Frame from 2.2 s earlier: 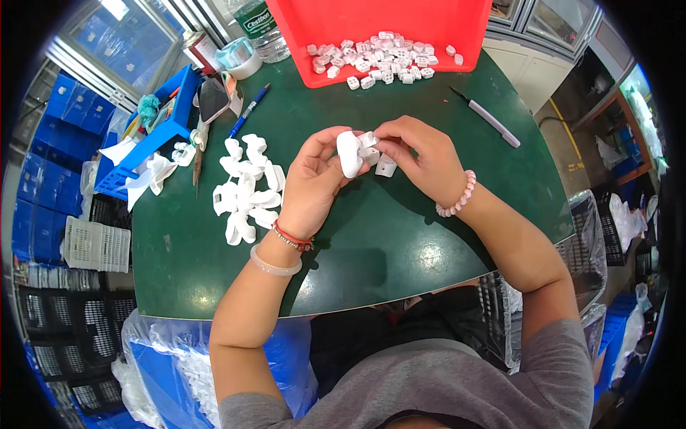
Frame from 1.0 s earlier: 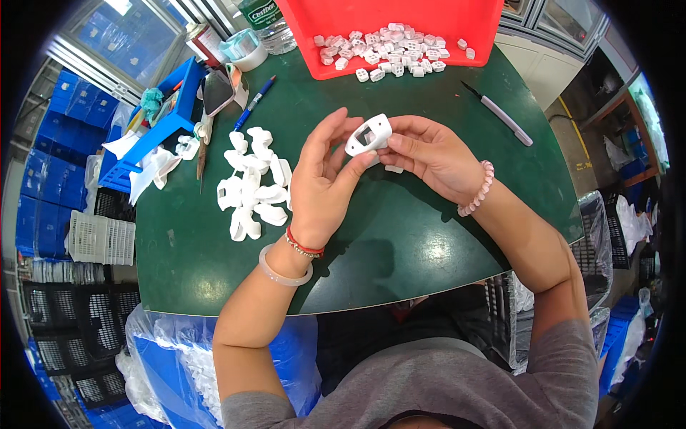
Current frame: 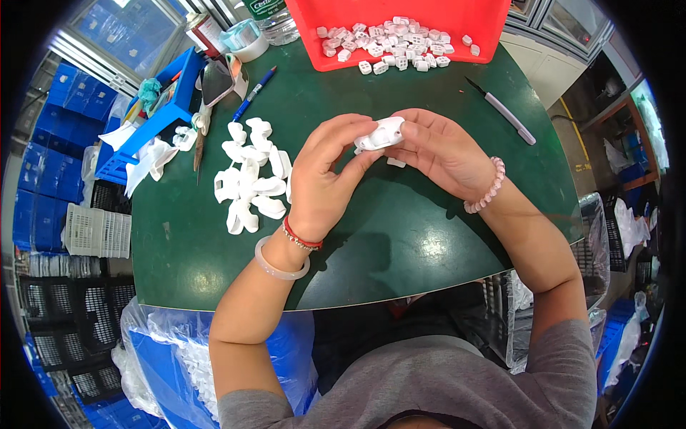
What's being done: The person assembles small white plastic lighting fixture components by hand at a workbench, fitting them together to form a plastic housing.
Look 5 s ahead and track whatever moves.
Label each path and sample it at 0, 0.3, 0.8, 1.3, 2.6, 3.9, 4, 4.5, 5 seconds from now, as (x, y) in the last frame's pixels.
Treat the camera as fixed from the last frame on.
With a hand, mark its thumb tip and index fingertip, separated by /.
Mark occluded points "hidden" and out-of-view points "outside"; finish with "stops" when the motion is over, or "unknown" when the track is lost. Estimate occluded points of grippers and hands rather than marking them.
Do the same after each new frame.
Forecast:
white plastic housing shell: (379, 134) (376, 133) (377, 134) (378, 140) (376, 136) (351, 119) (351, 119) (355, 123) (376, 136)
lilac utility knife: (506, 115) (506, 115) (506, 115) (506, 115) (506, 115) (403, 132) (404, 132) (410, 120) (417, 127)
left hand: (373, 156)/(372, 123) (368, 142)/(368, 119) (360, 138)/(372, 134) (358, 139)/(375, 134) (378, 152)/(369, 117) (357, 135)/(342, 100) (357, 136)/(342, 100) (360, 137)/(347, 103) (379, 152)/(367, 114)
right hand: (411, 120)/(386, 121) (408, 121)/(389, 118) (408, 121)/(384, 127) (405, 131)/(388, 148) (393, 138)/(386, 142) (397, 141)/(401, 126) (398, 140)/(400, 125) (401, 131)/(405, 114) (389, 145)/(391, 125)

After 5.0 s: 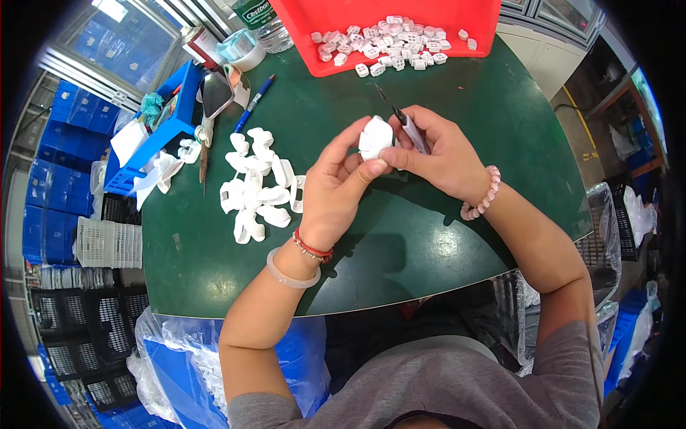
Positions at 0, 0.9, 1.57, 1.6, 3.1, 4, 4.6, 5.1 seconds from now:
white plastic housing shell: (375, 139) (361, 130) (382, 175) stops
lilac utility knife: (412, 130) (448, 99) (499, 107) stops
assembled white plastic housing: (401, 159) (401, 159) (378, 146) (378, 145) (382, 122) stops
small white plastic insert: hidden hidden hidden hidden hidden (390, 92) (389, 121) (400, 129)
left hand: (377, 156)/(363, 119) (367, 145)/(358, 118) (380, 164)/(371, 133) (380, 163)/(370, 133) (327, 135)/(316, 120) (280, 138)/(278, 136) (324, 127)/(334, 105) (334, 135)/(355, 113)
right hand: (386, 149)/(389, 128) (450, 109)/(452, 95) (399, 127)/(384, 147) (398, 129)/(383, 149) (439, 74)/(437, 56) (411, 86)/(397, 92) (409, 110)/(400, 119) (405, 103)/(394, 137)

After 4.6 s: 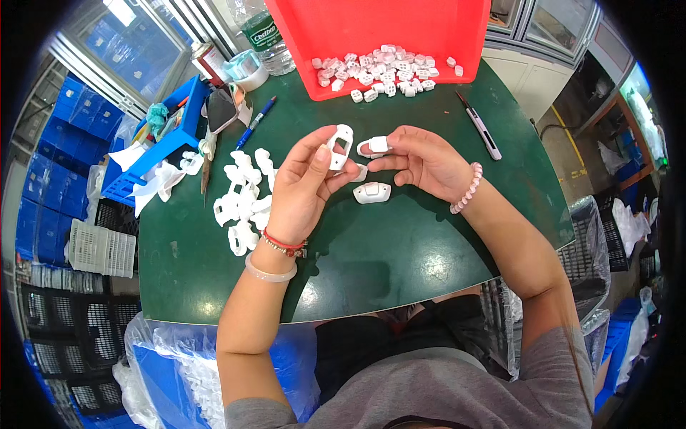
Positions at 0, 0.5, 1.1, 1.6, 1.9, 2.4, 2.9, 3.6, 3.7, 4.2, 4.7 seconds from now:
white plastic housing shell: (340, 147) (346, 152) (353, 151) (359, 159) (361, 159) (360, 159) (365, 161) (365, 157) (366, 156) (366, 161) (366, 163)
small white plastic insert: (378, 144) (388, 151) (362, 151) (370, 159) (362, 159) (361, 159) (365, 161) (366, 158) (366, 158) (366, 163) (365, 165)
left hand: (321, 147)/(331, 129) (330, 155)/(349, 136) (347, 165)/(339, 142) (356, 172)/(349, 145) (358, 172)/(351, 148) (358, 174)/(352, 153) (359, 175)/(353, 156) (345, 158)/(359, 158) stops
right hand: (397, 134)/(389, 142) (393, 128)/(382, 158) (385, 141)/(372, 154) (387, 146)/(376, 160) (384, 151)/(368, 160) (385, 151)/(371, 160) (386, 148)/(364, 156) (379, 151)/(366, 155) (380, 152)/(367, 156) (378, 160)/(367, 163) (380, 158)/(370, 169)

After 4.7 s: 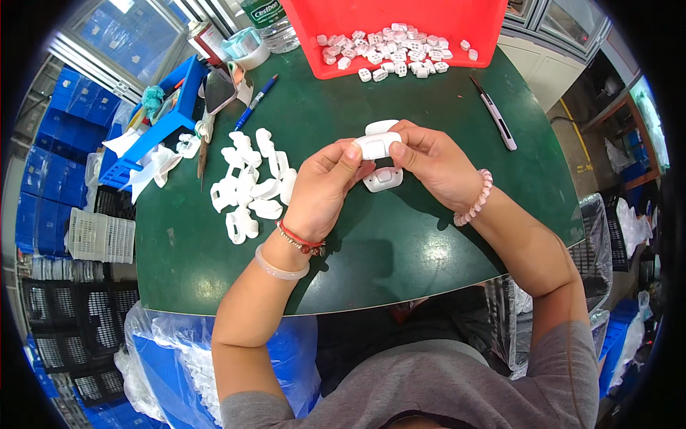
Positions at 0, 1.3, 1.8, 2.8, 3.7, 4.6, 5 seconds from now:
lilac utility knife: (496, 117) (482, 92) (441, 85) (390, 130) (398, 122) (494, 95) (516, 126)
white plastic housing shell: (377, 146) (352, 130) (344, 126) (336, 124) (369, 139) (378, 154) (376, 159)
left hand: (354, 142)/(371, 145) (353, 137)/(351, 115) (349, 138)/(340, 110) (355, 144)/(329, 103) (381, 164)/(363, 118) (384, 168)/(375, 132) (281, 131)/(268, 117)
right hand: (393, 141)/(381, 152) (476, 104)/(487, 92) (445, 93)/(447, 82) (394, 137)/(391, 112) (388, 143)/(391, 120) (493, 102)/(498, 98) (469, 95)/(474, 78)

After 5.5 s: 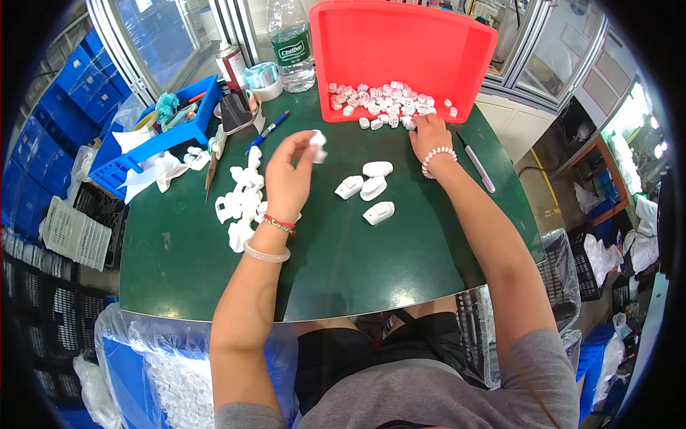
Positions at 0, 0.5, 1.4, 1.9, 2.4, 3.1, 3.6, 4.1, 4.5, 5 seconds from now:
white plastic housing shell: (317, 147) (342, 163) (353, 165) (355, 171) (356, 172) (359, 174) stops
small white plastic insert: (408, 122) (373, 148) (377, 161) (384, 157) (375, 164) (363, 173) stops
left hand: (311, 148)/(312, 137) (331, 157)/(337, 145) (354, 174)/(348, 160) (361, 184)/(357, 158) (365, 185)/(357, 160) (362, 186)/(359, 164) (351, 168)/(357, 160) (347, 170)/(357, 171) stops
right hand: (413, 133)/(415, 121) (380, 149)/(379, 145) (388, 156)/(370, 165) (397, 146)/(388, 160) (385, 159)/(368, 177) (385, 168)/(368, 172) (384, 166)/(371, 169) (380, 171)/(373, 180) (380, 171)/(371, 181) (381, 166)/(370, 171)

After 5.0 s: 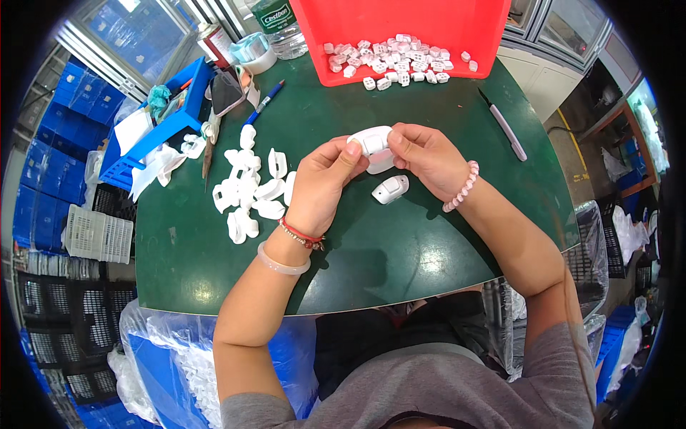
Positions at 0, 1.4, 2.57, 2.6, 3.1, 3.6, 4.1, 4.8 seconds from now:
white plastic housing shell: (371, 140) (421, 170) hidden hidden hidden hidden hidden hidden
white plastic housing shell: hidden (328, 134) (348, 141) (349, 140) (372, 150) (370, 148) (375, 151) (376, 149)
small white plastic insert: hidden (424, 79) (383, 161) (386, 158) (394, 162) (377, 147) stops
left hand: (352, 141)/(365, 144) (329, 135)/(327, 113) (342, 139)/(337, 116) (342, 139)/(338, 116) (371, 160)/(367, 132) (371, 160)/(361, 133) (378, 166)/(367, 135) (367, 160)/(362, 134)
right hand: (391, 133)/(378, 140) (420, 87)/(420, 82) (393, 149)/(382, 158) (395, 146)/(384, 155) (403, 131)/(393, 171) (401, 139)/(383, 161) (393, 149)/(378, 159) (394, 148)/(380, 154)

